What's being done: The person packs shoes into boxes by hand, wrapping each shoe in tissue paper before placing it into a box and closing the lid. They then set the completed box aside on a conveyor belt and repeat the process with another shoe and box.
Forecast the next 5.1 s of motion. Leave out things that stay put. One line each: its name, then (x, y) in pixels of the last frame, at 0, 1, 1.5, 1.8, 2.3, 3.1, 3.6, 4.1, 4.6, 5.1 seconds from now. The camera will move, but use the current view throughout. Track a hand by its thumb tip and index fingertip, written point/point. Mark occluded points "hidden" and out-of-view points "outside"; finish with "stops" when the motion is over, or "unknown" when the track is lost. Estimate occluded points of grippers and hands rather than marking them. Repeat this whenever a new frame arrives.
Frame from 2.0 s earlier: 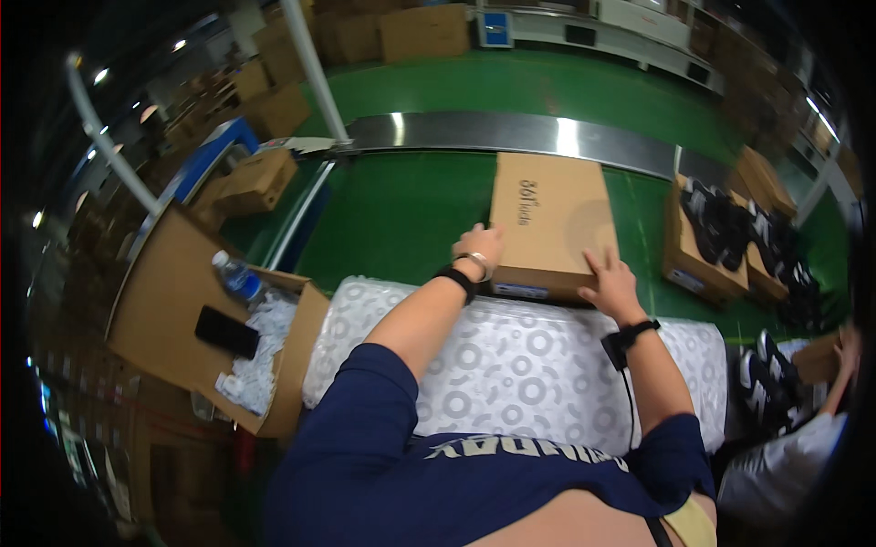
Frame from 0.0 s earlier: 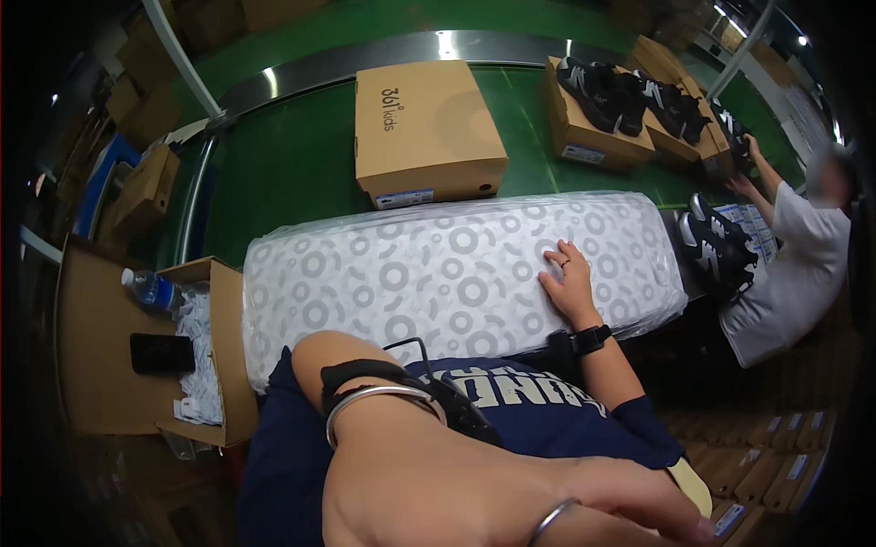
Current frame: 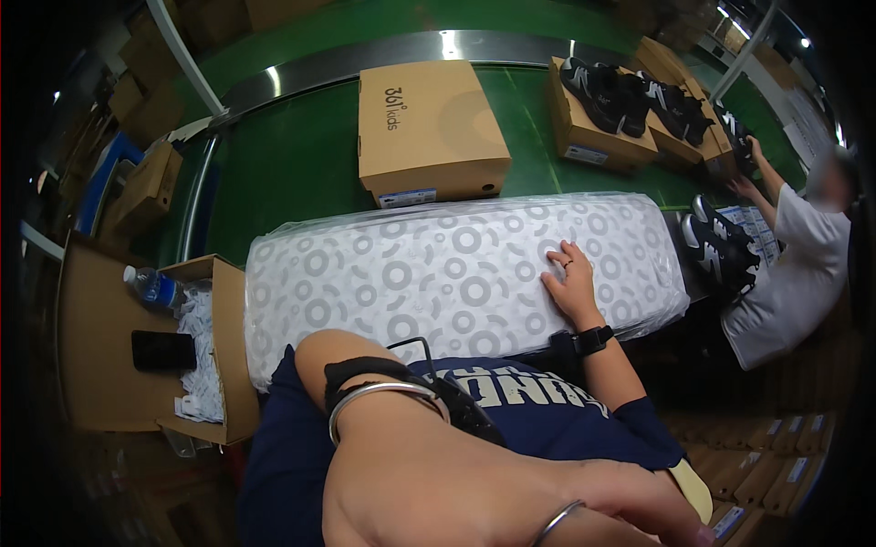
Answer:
brown 361 kids shoe box: (431, 133) (431, 133) (431, 133) (431, 133) (431, 133) (431, 133) (379, 106) (336, 116) stops
brown 361 kids shoe box: (597, 123) (597, 123) (597, 123) (597, 123) (553, 105) (535, 123) (515, 124) stops
black and silver sneaker: (591, 96) (591, 96) (591, 96) (591, 96) (591, 96) (591, 96) (537, 84) (471, 246) (471, 271) (472, 268)
patterned white tissue paper sheet: (461, 280) (461, 280) (461, 280) (461, 280) (461, 280) (461, 280) (461, 280) (461, 280) (431, 293) (426, 285)
left hand: (710, 381)/(743, 381) (509, 442)/(539, 420) (424, 374)/(447, 327) (418, 323)/(438, 270) (418, 286)/(435, 220) (444, 448)/(477, 416) (414, 159)/(398, 121) (352, 259)/(339, 251) (309, 325)/(286, 312) (302, 320)/(274, 311)
right hand: (544, 277)/(550, 255) (546, 275)/(551, 254) (548, 272)/(550, 249) (567, 176)/(570, 169) (551, 119)/(565, 138) (544, 157)/(563, 157) (541, 110)/(544, 95) (484, 183)/(481, 172) (487, 211)/(486, 202) (486, 209)/(485, 200)

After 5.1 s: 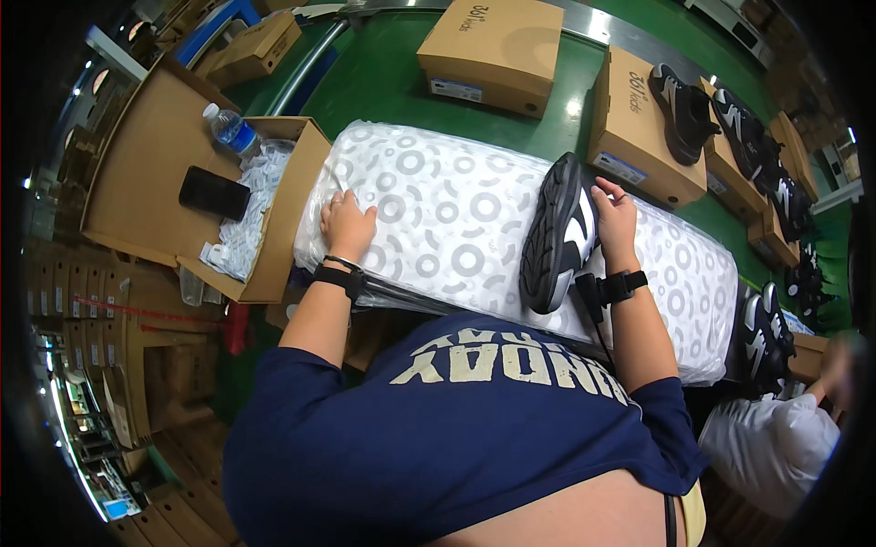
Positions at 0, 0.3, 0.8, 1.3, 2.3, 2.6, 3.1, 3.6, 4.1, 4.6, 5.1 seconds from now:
brown 361 kids shoe box: (646, 127) (646, 127) (646, 127) (646, 127) (646, 127) (637, 114) (575, 103) stops
black and silver sneaker: (683, 115) (683, 115) (683, 115) (651, 242) hidden hidden hidden hidden hidden hidden hidden
patterned white tissue paper sheet: (504, 232) (509, 204) (597, 259) (586, 261) (646, 247) (579, 240) (596, 239) (617, 117) (576, 89) stops
left hand: (371, 212)/(347, 192) (530, 195)/(539, 160) (591, 257)/(607, 223) (586, 228)/(605, 194) (635, 157)/(595, 143) (565, 97)/(567, 123) (571, 178)/(559, 131) (593, 100)/(578, 54) (389, 61)/(385, 57) (274, 179)/(272, 179) (445, 44)/(443, 44)
right hand: (595, 186)/(596, 178) (599, 142)/(607, 114) (685, 168)/(712, 161) (630, 301)/(636, 298) (672, 284)/(684, 270) (657, 171)/(681, 140) (681, 190)/(677, 194) (681, 158)/(672, 135) (593, 186)/(594, 163) (619, 213)/(616, 208) (656, 199)/(665, 195)

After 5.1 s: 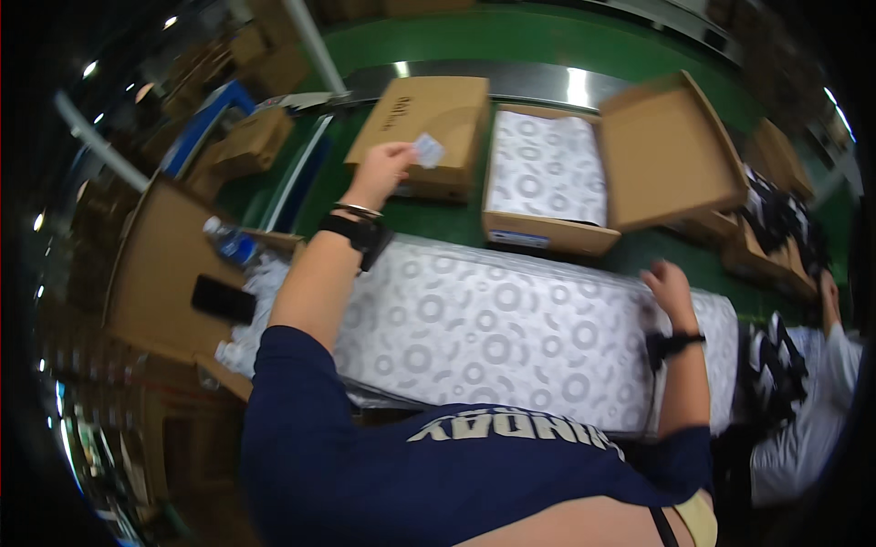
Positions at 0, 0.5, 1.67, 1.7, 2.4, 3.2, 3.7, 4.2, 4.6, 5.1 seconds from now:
brown 361 kids shoe box: (550, 181) (555, 182) (336, 170) stops
brown 361 kids shoe box: (705, 226) (690, 179) (601, 188) stops
black and silver sneaker: (728, 187) (728, 187) (626, 175) (623, 175) (527, 320) (542, 331) hidden hidden hidden hidden
black and silver sneaker: (759, 206) (759, 206) (653, 182) (653, 182) (634, 189) (634, 189) (634, 189) (642, 190) (616, 354) (611, 359)
patterned white tissue paper sheet: (513, 335) (513, 335) (513, 335) (513, 335) (513, 335) (492, 328) (603, 328) (586, 350) (548, 351) (569, 360)
left hand: (413, 155)/(413, 151) (519, 194)/(511, 172) (628, 151)/(622, 133) (621, 141)/(614, 128) (461, 294)/(454, 266) (375, 324)/(350, 306) (609, 371)/(636, 331) (575, 356)/(592, 323) (568, 336)/(586, 306) (563, 345)/(580, 312)
right hand: (646, 273)/(656, 265) (654, 214)/(679, 209) (657, 143)/(654, 139) (656, 142)/(653, 138) (550, 252)/(548, 221) (574, 289)/(576, 269) (680, 305)/(678, 287) (638, 196)/(652, 183) (613, 404)/(615, 400) (704, 396)/(706, 388)

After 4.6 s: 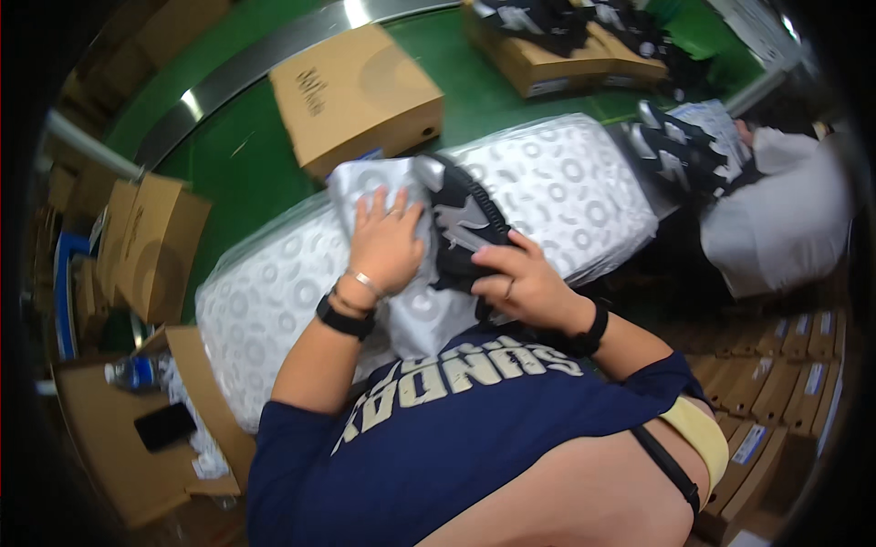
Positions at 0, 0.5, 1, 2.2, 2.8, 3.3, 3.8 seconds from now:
patterned white tissue paper sheet: (418, 267) (447, 260) (428, 247) (411, 236) (317, 116) stops
left hand: (415, 241)/(414, 204) (416, 252)/(411, 212) (356, 156)/(350, 158) (385, 280)/(343, 234) (291, 165)/(268, 144) (197, 384)/(195, 389) (206, 165)/(196, 149)
right hand: (504, 272)/(501, 267) (607, 209)/(605, 201) (473, 286)/(459, 285) (480, 260)/(468, 202) (372, 126)/(368, 96) (453, 187)/(449, 180) (462, 128)/(470, 114)

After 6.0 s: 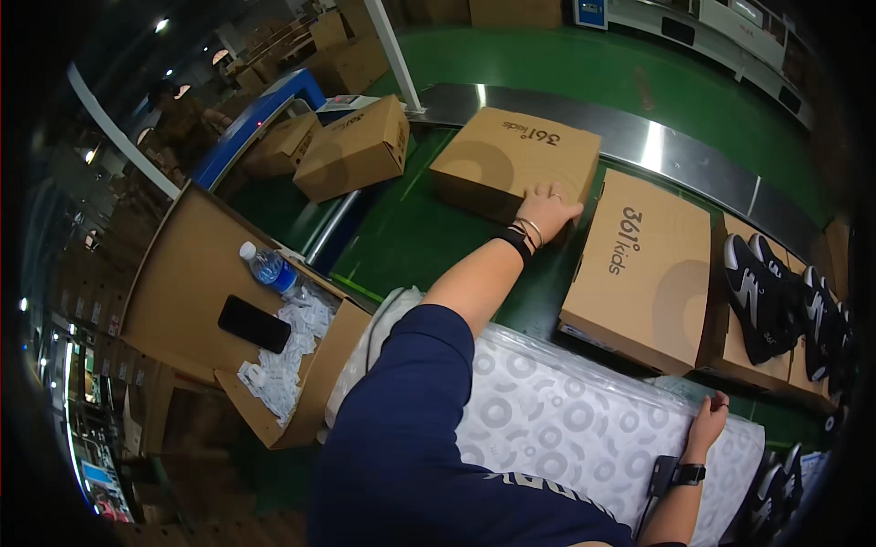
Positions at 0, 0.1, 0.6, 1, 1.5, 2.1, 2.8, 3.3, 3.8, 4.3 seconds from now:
brown 361 kids shoe box: (517, 161) (500, 145) (463, 164) stops
brown 361 kids shoe box: (639, 271) (639, 271) (630, 267) (606, 252) (567, 277) stops
brown 361 kids shoe box: (746, 321) (746, 321) (724, 303) (699, 304) stops
black and silver sneaker: (756, 301) (756, 301) (756, 301) (756, 301) (713, 283) (592, 453) (565, 445) hidden hidden hidden
black and silver sneaker: (783, 290) (783, 290) (783, 290) (783, 290) (744, 292) (719, 322) (719, 322) (719, 322) (731, 338) (622, 469)
patterned white tissue paper sheet: (561, 417) (561, 417) (561, 417) (561, 417) (561, 417) (561, 417) (515, 393) (615, 414) (607, 434) (569, 417)
left hand: (561, 213)/(575, 206) (543, 195)/(548, 192) (583, 258)/(593, 218) (611, 298)/(616, 263) (700, 215)/(694, 210) (561, 394)/(572, 341) (425, 377)/(418, 338) (589, 469)/(621, 439) (585, 454)/(617, 420) (587, 436)/(616, 406)
right hand: (708, 395)/(717, 389) (721, 399)/(731, 395) (706, 327)/(726, 361) (752, 297)/(764, 267) (745, 239)/(743, 235) (636, 357)/(643, 311) (604, 390)/(641, 356) (709, 413)/(718, 401) (710, 369)/(729, 363) (694, 503)/(702, 496)

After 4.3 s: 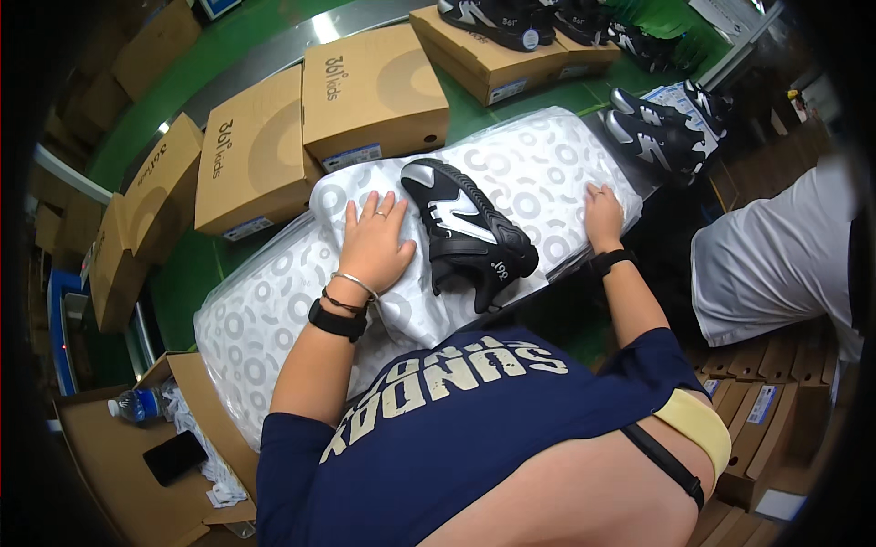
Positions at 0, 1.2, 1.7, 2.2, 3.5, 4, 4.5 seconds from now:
brown 361 kids shoe box: (374, 96) (374, 96) (352, 90) (336, 107) (336, 107) (336, 107) (361, 94)
patterned white tissue paper sheet: (418, 260) (423, 249) (413, 231) (415, 225) (333, 97) (333, 97) hidden
left hand: (406, 241)/(399, 200) (312, 198)/(297, 179) (334, 132)/(307, 107) (372, 250)/(340, 206) (198, 402)/(195, 407) (145, 238)/(145, 233) (333, 133)/(313, 126)
right hand: (582, 195)/(583, 186) (441, 95)/(448, 62) (420, 94)/(432, 61) (496, 222)/(483, 178) (462, 175)/(458, 167) (427, 124)/(441, 115) (458, 123)/(431, 98)

